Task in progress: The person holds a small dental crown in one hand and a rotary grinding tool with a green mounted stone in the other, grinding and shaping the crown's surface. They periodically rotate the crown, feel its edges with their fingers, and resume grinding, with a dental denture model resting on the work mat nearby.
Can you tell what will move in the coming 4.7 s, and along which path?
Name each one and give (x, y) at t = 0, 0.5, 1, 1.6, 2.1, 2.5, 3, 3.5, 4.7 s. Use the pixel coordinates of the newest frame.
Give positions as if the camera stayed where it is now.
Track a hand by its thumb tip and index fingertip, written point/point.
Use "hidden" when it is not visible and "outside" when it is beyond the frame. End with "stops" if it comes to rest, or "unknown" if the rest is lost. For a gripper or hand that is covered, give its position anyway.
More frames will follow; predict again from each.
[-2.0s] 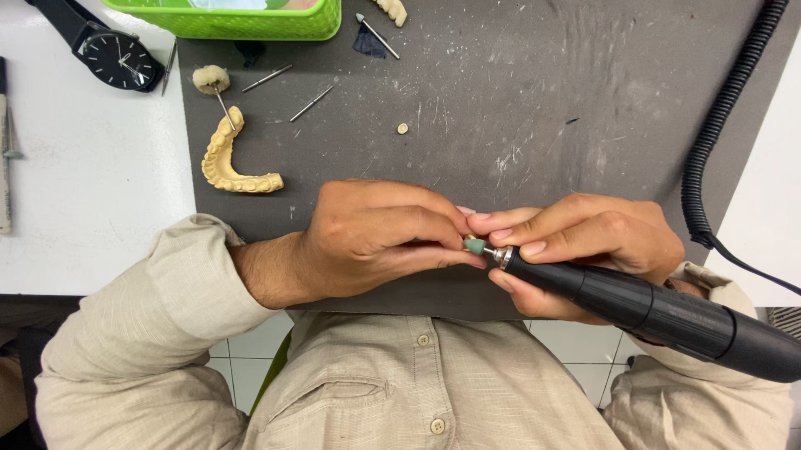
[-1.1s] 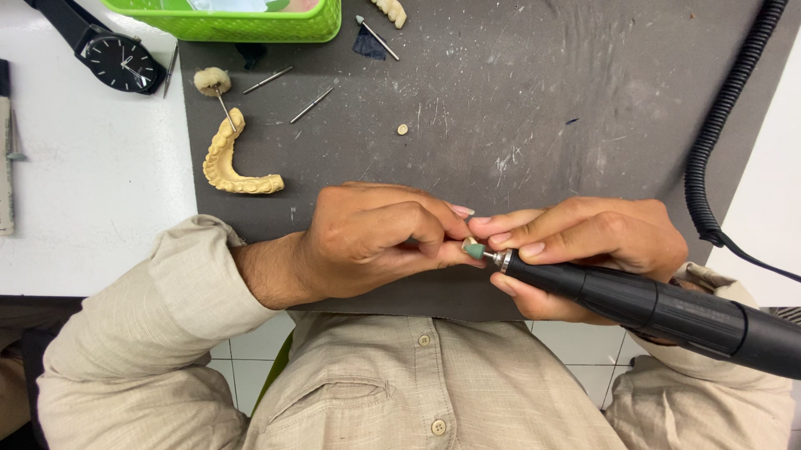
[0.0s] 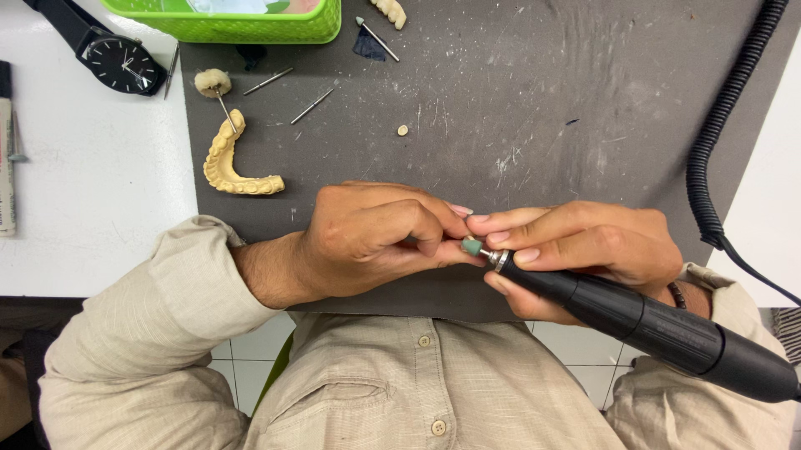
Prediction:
black rotary grinding tool with green stone: (638, 321) (638, 322) (632, 324) (631, 325) (627, 329) (628, 332) (649, 326) (641, 328) (626, 334)
left hand: (469, 262)/(423, 246) (466, 259)/(420, 245) (468, 263)/(418, 247) (466, 260)/(419, 245) (465, 259)/(422, 245) (466, 255)/(422, 244) (466, 254)/(419, 245) stops

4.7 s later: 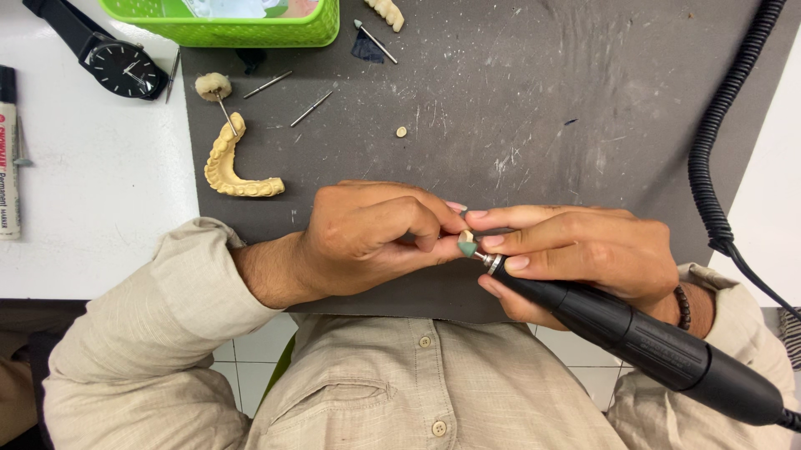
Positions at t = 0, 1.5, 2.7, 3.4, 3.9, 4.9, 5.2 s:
black rotary grinding tool with green stone: (630, 333) (622, 288) (609, 296) (658, 314) (644, 315) (656, 315) (651, 316)
larger ivory dental crown: (466, 236) (484, 236) (485, 235) (483, 233) (481, 229) (477, 236) (477, 236)
left hand: (467, 248)/(421, 242) (471, 253)/(484, 199) (471, 252)/(478, 229) (469, 247)/(445, 229) (467, 240)/(433, 230) (465, 244)/(423, 227) (464, 243)/(424, 222)
right hand: (485, 284)/(514, 260) (508, 247)/(547, 211) (494, 238)/(540, 210) (555, 281)/(548, 230) (500, 269)/(525, 237) stops

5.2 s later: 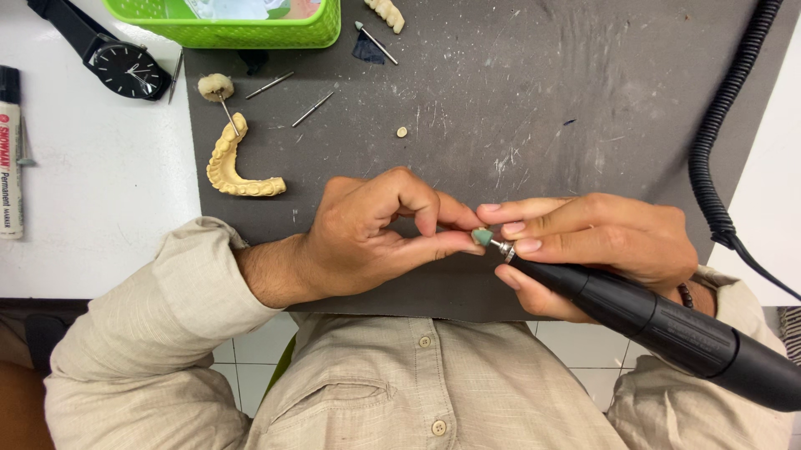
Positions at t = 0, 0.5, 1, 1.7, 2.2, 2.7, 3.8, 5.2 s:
black rotary grinding tool with green stone: (651, 318) (644, 319) (650, 317) (650, 320) (638, 323) (637, 323) (655, 300) (662, 309)
larger ivory dental crown: (478, 237) (477, 237) (477, 237) (480, 235) (478, 233) (478, 229) (476, 218) (485, 227)
left hand: (465, 244)/(424, 224) (464, 245)/(423, 218) (462, 247)/(418, 215) (462, 243)/(420, 216) (458, 241)/(418, 214) (459, 237)/(416, 210) (460, 225)/(455, 195) (471, 238)/(476, 224)
right hand: (501, 271)/(522, 243) (500, 266)/(524, 237) (504, 263)/(534, 235) (503, 264)/(532, 233) (494, 280)/(512, 253) (492, 275)/(513, 249) (577, 252)/(570, 182) (531, 263)/(557, 232)

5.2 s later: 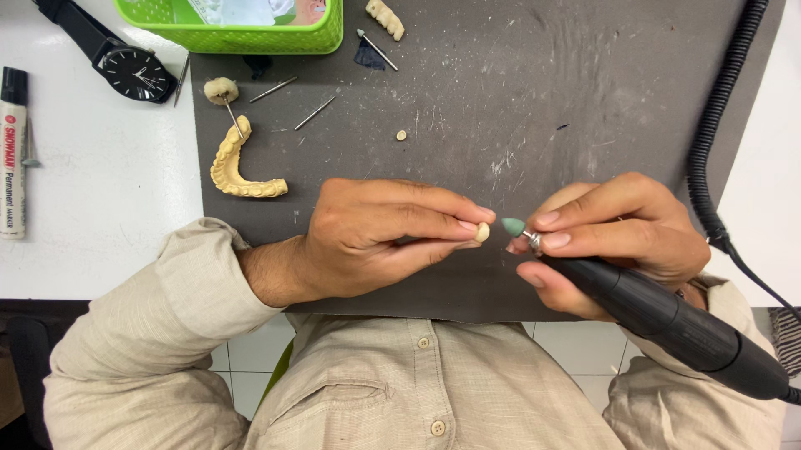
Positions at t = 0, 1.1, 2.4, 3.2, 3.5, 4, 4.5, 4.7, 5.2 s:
black rotary grinding tool with green stone: (656, 312) (673, 300) (651, 260) (583, 288) (591, 285) (588, 277) (611, 278) (606, 279) (573, 287)
larger ivory dental crown: (482, 231) (477, 225) (433, 170) stops
smaller ivory dental crown: (402, 135) (402, 135) hidden (448, 230) (458, 229) (459, 234) (459, 240) (460, 243) (459, 231)
left hand: (468, 242)/(473, 228) (468, 242)/(467, 218) (398, 132)/(393, 124) (446, 250)/(443, 230) (447, 245)/(456, 221) (455, 267)/(452, 236) (461, 256)/(461, 225) (457, 263)/(461, 228) (453, 244)/(461, 211)
right hand: (528, 267)/(552, 237) (536, 260)/(574, 222) (587, 191)/(566, 141) (475, 236)/(502, 205) (481, 235)/(515, 201) (472, 244)/(490, 209) (490, 242)/(516, 205) (486, 243)/(511, 208) (469, 233)/(505, 204)

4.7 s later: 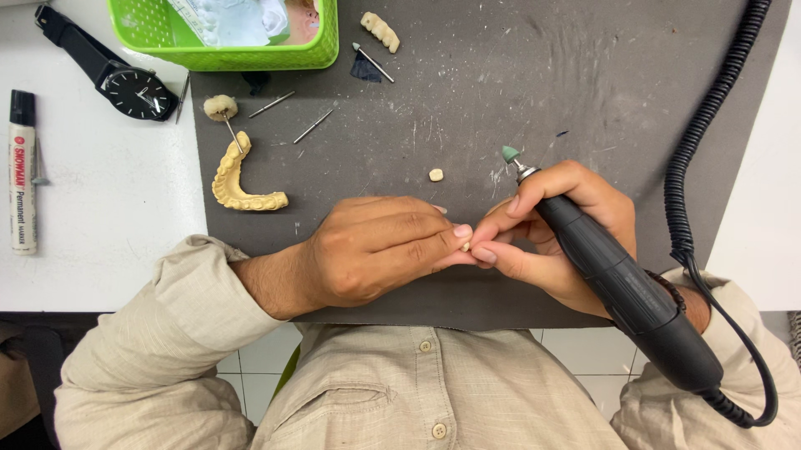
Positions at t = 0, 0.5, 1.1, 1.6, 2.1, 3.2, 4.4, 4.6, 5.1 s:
black rotary grinding tool with green stone: (616, 281) (582, 290) (583, 287) (614, 270) (612, 274) (651, 296) (655, 294) stops
smaller ivory dental crown: (466, 246) (464, 234) (451, 237) (465, 241) (465, 240) hidden (475, 246) stops
left hand: (463, 267)/(466, 232) (459, 247)/(466, 214) (451, 249)/(442, 232) (452, 255)/(457, 236) (458, 253)/(461, 225) (464, 260)/(476, 233) stops
right hand: (492, 246)/(517, 211) (475, 236)/(511, 206) (473, 244)/(511, 209) (487, 232)/(518, 196) (489, 234)/(515, 199) (506, 272)/(518, 247) (510, 276)/(520, 250) (508, 272)/(518, 245) (513, 279)/(526, 252)

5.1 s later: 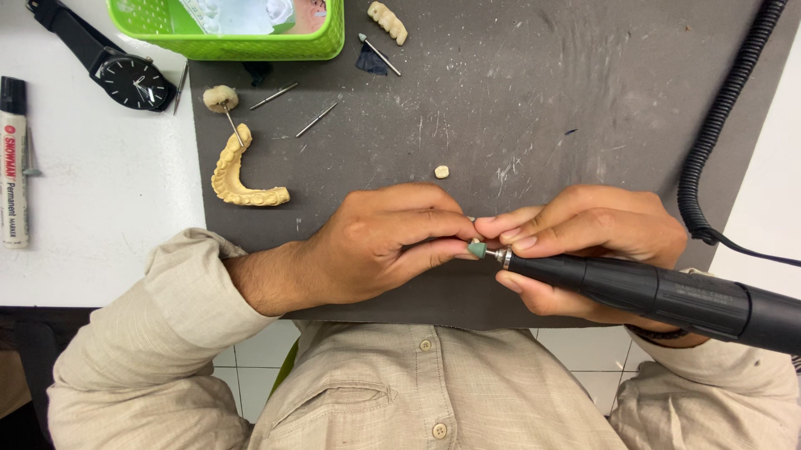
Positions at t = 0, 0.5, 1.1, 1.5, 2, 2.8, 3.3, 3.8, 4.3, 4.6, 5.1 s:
black rotary grinding tool with green stone: (656, 292) (659, 292) (663, 299) (656, 304) (656, 303) (664, 314) (653, 317) (661, 317) (675, 315) (659, 323) (661, 323)
smaller ivory dental crown: (474, 243) (473, 245) (476, 247) hidden hidden (475, 258) stops
left hand: (464, 257)/(475, 234) (464, 255)/(475, 233) (465, 260)/(476, 238) (462, 262)/(475, 240) (463, 264)/(473, 241) (463, 268)/(474, 247) (463, 269)/(475, 248) (464, 269)/(477, 246) (466, 276)/(477, 249) stops
right hand: (511, 275)/(525, 249) (514, 271)/(525, 243) (516, 278)/(530, 247) (507, 277)/(522, 248) (510, 279)/(523, 251) (518, 290)/(537, 261) (504, 289)/(522, 260) (514, 295)/(529, 266) (532, 289)/(550, 261) (509, 297)/(526, 270) (509, 295)/(525, 266)

